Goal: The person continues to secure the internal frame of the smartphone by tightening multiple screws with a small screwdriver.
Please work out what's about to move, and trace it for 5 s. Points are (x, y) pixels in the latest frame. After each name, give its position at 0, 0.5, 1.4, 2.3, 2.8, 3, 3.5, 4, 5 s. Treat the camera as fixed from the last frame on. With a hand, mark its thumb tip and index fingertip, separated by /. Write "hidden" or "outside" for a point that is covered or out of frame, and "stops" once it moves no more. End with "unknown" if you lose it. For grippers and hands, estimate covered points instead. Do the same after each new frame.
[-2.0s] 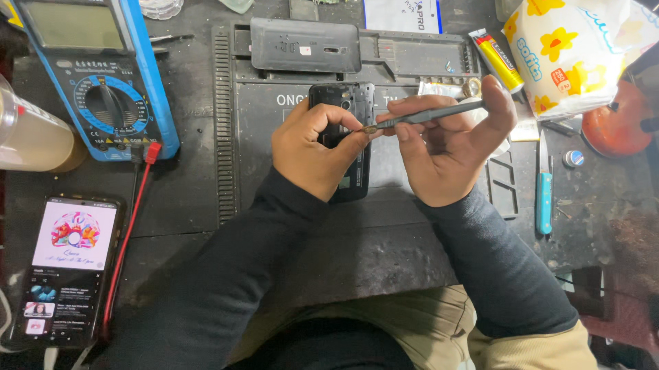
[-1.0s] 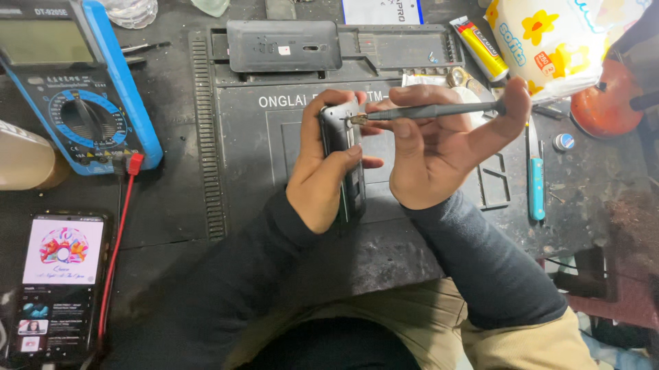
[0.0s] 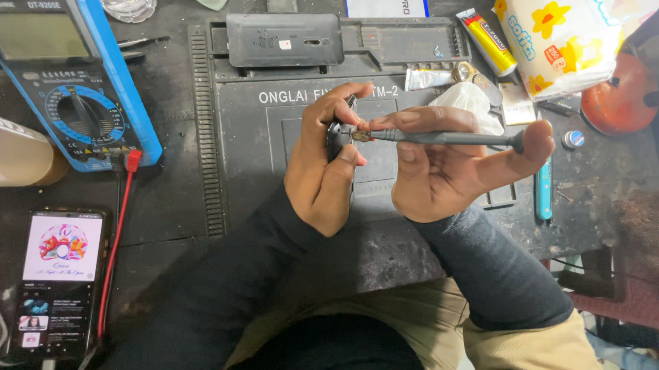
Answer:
black smartphone without back cover: (339, 146) (338, 146) (338, 145) (314, 134) (308, 133) (312, 137) (310, 134) (319, 132) (260, 128)
gray precision screwdriver: (437, 138) (432, 139) (437, 139) (396, 138) (389, 134) (389, 140) (385, 135) (394, 136) (424, 96)
left hand: (349, 148)/(356, 121) (349, 147)/(358, 124) (349, 148)/(360, 125) (318, 146)/(326, 119) (317, 144)/(324, 115) (323, 142)/(327, 116) (324, 147)/(327, 112) (331, 141)/(337, 111) (255, 110)/(257, 72)
right hand: (413, 139)/(537, 147) (409, 136)/(531, 149) (414, 136)/(538, 146) (417, 138)/(422, 140) (404, 145)/(409, 123) (414, 146)/(410, 138) (400, 143)/(407, 121) (401, 147)/(406, 125) (417, 99)/(444, 90)

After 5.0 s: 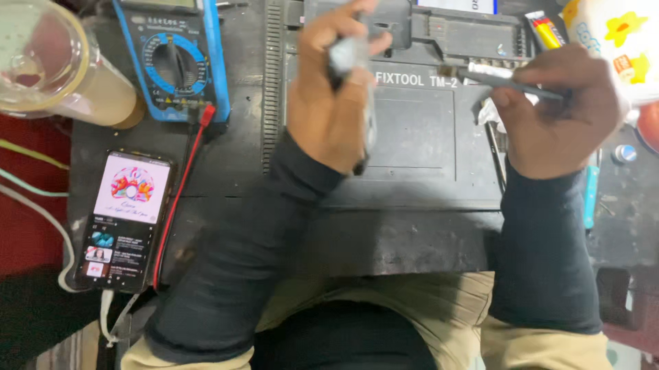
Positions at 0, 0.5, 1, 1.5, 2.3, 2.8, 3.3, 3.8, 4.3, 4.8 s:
black smartphone without back cover: (355, 92) (370, 139) (373, 150) (383, 150) (427, 136) (421, 144) (420, 143) (423, 143) (422, 142) (405, 131)
gray precision screwdriver: (505, 83) outside outside outside (523, 67) (512, 69) (540, 84) (535, 93) (534, 92) (553, 82)
left hand: (358, 73)/(363, 37) (381, 71)/(382, 75) (393, 83)/(395, 87) (400, 89)/(406, 81) (436, 97)/(445, 85) (439, 103)/(445, 94) (437, 102)/(436, 100) (436, 101)/(440, 97) (448, 108)/(445, 96) (423, 113)/(410, 50)
right hand: (498, 85)/(526, 80) outside outside outside (504, 89)/(610, 33) (485, 88)/(598, 36) (476, 95)/(658, 64) (470, 104)/(657, 85) (467, 98)/outside (489, 86)/outside

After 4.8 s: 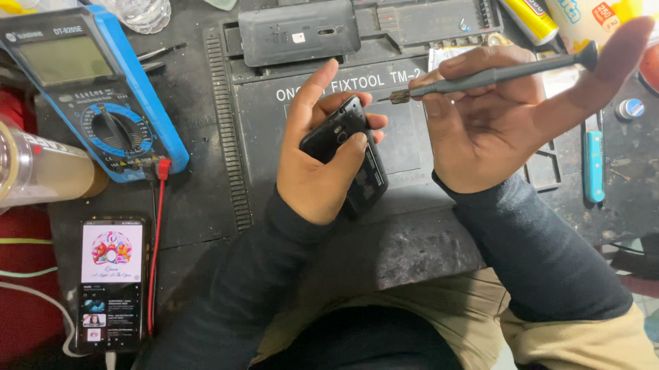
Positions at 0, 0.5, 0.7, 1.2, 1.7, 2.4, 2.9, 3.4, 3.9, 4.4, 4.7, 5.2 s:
black smartphone without back cover: (348, 154) (341, 150) (339, 149) (333, 147) (331, 146) (309, 138) (308, 139) (308, 140) (310, 143) (321, 142) (326, 149) (329, 150)
gray precision screwdriver: (488, 77) (455, 133) (455, 131) (449, 129) (448, 143) (417, 120) (416, 126) (419, 125) (435, 116) (444, 113) (459, 89) (440, 101)
left hand: (360, 133)/(335, 68) (353, 126)/(338, 81) (354, 126)/(340, 83) (356, 128)/(343, 95) (354, 126)/(341, 85) (330, 115)/(306, 73) (332, 117)/(309, 76) (330, 116)/(309, 77) (336, 118)/(332, 92) (340, 118)/(344, 114) (340, 126)/(341, 116) (339, 123)/(346, 119)
right hand: (429, 87)/(621, 72) (409, 140)/(546, 143) (410, 133)/(535, 144) (408, 130)/(524, 144) (458, 156)/(450, 142) (419, 131)/(456, 117) (418, 134)/(456, 126) (422, 132)/(458, 124) (444, 119)/(476, 109) (455, 114)/(491, 96) (489, 79)/(498, 73) (456, 97)/(466, 83)

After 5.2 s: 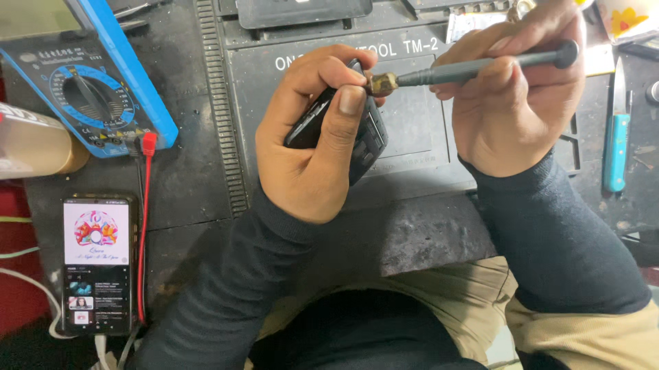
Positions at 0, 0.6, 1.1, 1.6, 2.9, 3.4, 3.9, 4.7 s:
black smartphone without back cover: (340, 125) (381, 148) (384, 148) (381, 144) (369, 147) (369, 149) (320, 113) (326, 96)
gray precision screwdriver: (472, 70) (528, 56) (541, 63) (539, 71) (495, 64) (487, 71) (447, 83) (422, 77)
left hand: (354, 92)/(361, 88) (383, 105)/(397, 111) (386, 104)/(403, 118) (388, 105)/(402, 111) (358, 97)/(357, 31) (359, 97)/(359, 33) (333, 104)/(331, 40) (329, 81)/(321, 26)
right hand: (494, 65)/(505, 49) (500, 77)/(521, 45) (459, 82)/(642, 49) (455, 89)/(655, 63) (436, 78)/(633, 44) (433, 78)/(619, 58) (455, 105)/(497, 79) (449, 84)/(450, 81)

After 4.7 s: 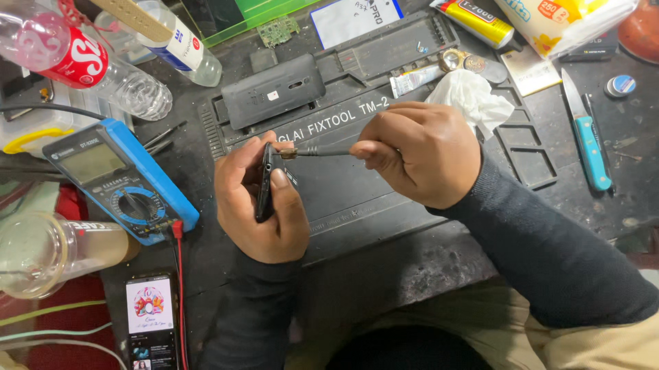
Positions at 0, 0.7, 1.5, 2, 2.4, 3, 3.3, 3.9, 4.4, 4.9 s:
black smartphone without back cover: (270, 183) (269, 182) (305, 192) (335, 198) (333, 203) (328, 206) (334, 216) stops
gray precision screwdriver: (340, 152) (338, 152) (385, 77) (254, 46) (245, 60) (323, 55) (371, 97) (362, 112) (358, 113) (355, 117)
left hand: (271, 172)/(255, 143) (270, 170)/(258, 139) (249, 155)/(262, 136) (282, 155)/(303, 153) (282, 154)/(300, 163) (279, 148)/(303, 131) (294, 149)/(331, 145) (307, 152)/(334, 155) (308, 153)/(324, 167) (312, 154)/(326, 166)
right hand: (354, 155)/(368, 147) (336, 166)/(345, 143) (387, 72)/(382, 58) (257, 58)/(249, 30) (247, 73)/(231, 27) (314, 71)/(343, 3) (367, 115)/(407, 38) (358, 126)/(391, 59) (353, 131)/(387, 65) (349, 136)/(382, 73)

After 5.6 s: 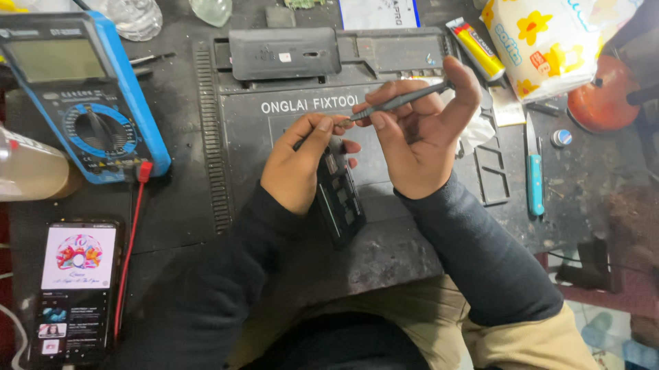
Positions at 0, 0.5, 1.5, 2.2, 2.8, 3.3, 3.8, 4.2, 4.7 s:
black smartphone without back cover: (336, 191) (337, 190) (333, 183) (326, 178) (325, 178) (324, 177) (291, 166) (301, 162) (304, 163)
gray precision screwdriver: (396, 102) (396, 102) (418, 99) (370, 138) (367, 139) (369, 137) (357, 153) (355, 163) (352, 169)
left hand: (329, 121)/(342, 132) (330, 120)/(347, 127) (302, 128)/(306, 97) (236, 122)/(303, 119) (238, 121)/(304, 118) (241, 122)/(306, 119) (205, 131)/(291, 107) (231, 162)/(315, 118) (229, 162)/(307, 112)
right hand: (376, 115)/(442, 69) (379, 114)/(445, 68) (399, 107)/(485, 70) (353, 151)/(418, 124) (351, 153)/(411, 124) (351, 152)/(410, 118) (362, 153)/(383, 143) (375, 147)/(378, 160) (359, 180)/(370, 163)

